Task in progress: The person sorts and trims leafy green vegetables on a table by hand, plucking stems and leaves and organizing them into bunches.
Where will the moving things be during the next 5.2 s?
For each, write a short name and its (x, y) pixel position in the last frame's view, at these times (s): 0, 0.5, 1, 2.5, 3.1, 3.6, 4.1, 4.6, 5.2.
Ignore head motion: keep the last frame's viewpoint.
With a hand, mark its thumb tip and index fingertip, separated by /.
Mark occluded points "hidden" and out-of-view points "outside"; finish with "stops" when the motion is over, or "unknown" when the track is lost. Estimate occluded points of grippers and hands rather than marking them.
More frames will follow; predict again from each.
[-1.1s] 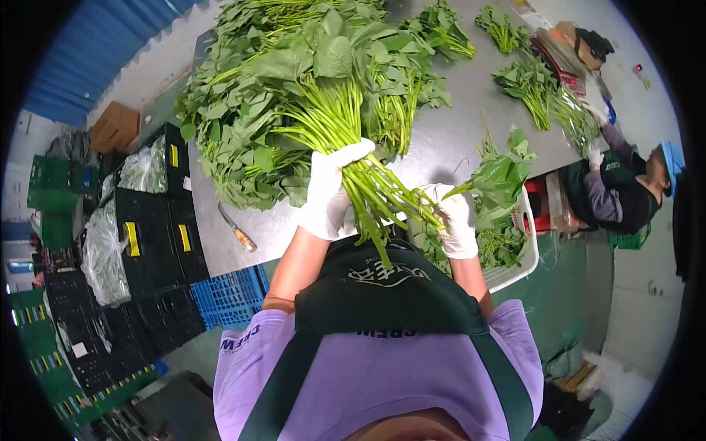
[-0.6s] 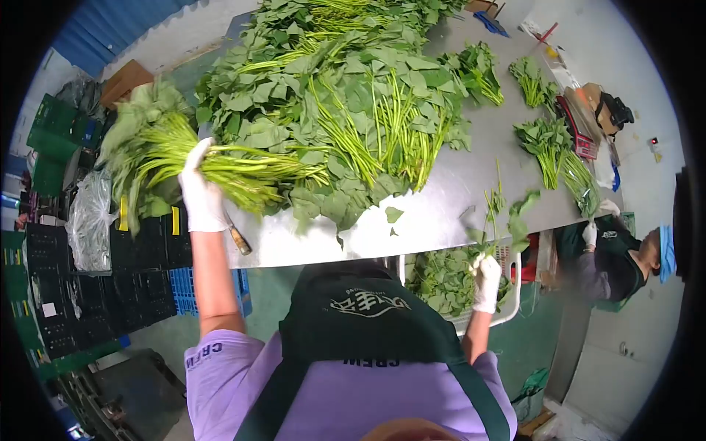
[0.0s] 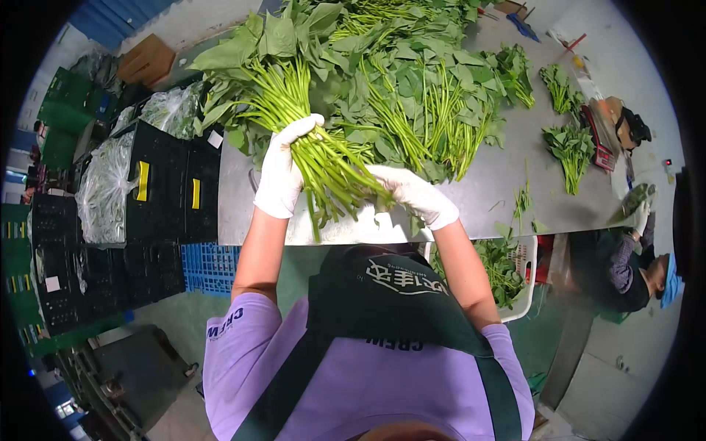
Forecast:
large bunch of leafy green stems: (292, 121) (285, 83) (295, 111) (308, 154) (311, 150) (318, 145) (344, 146) (430, 155) (436, 129)
small handful of leafy green stems: (438, 116) (438, 116) (438, 116) (443, 102) (448, 99) (364, 99) (380, 127) hidden hidden
left hand: (305, 124)/(312, 117) (296, 77)/(300, 73) (308, 108)/(308, 110) (329, 152)/(328, 149) (330, 149)/(329, 145) (333, 148)/(340, 142) (363, 160)/(370, 152) (446, 175)/(448, 163) (455, 150)/(455, 142)
right hand: (386, 196)/(363, 165) (442, 237)/(436, 236) (431, 143)/(440, 148) (431, 137)/(438, 143) (460, 127)/(444, 124) (413, 184)/(409, 163) (418, 212)/(411, 182) (476, 193)/(468, 185) (510, 243)/(518, 224)

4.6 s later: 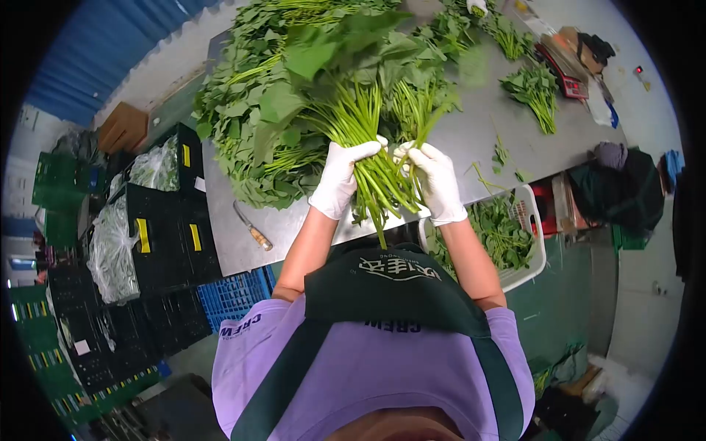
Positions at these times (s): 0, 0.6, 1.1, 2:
large bunch of leafy green stems: (356, 135) (354, 110) (288, 151) (189, 311)
left hand: (376, 146)/(377, 136) (378, 121)/(377, 115) (314, 155)/(309, 148) (203, 301)/(198, 295)
right hand: (412, 153)/(403, 149) (479, 193)/(484, 173) (314, 216)/(306, 199) (229, 248)/(237, 244)

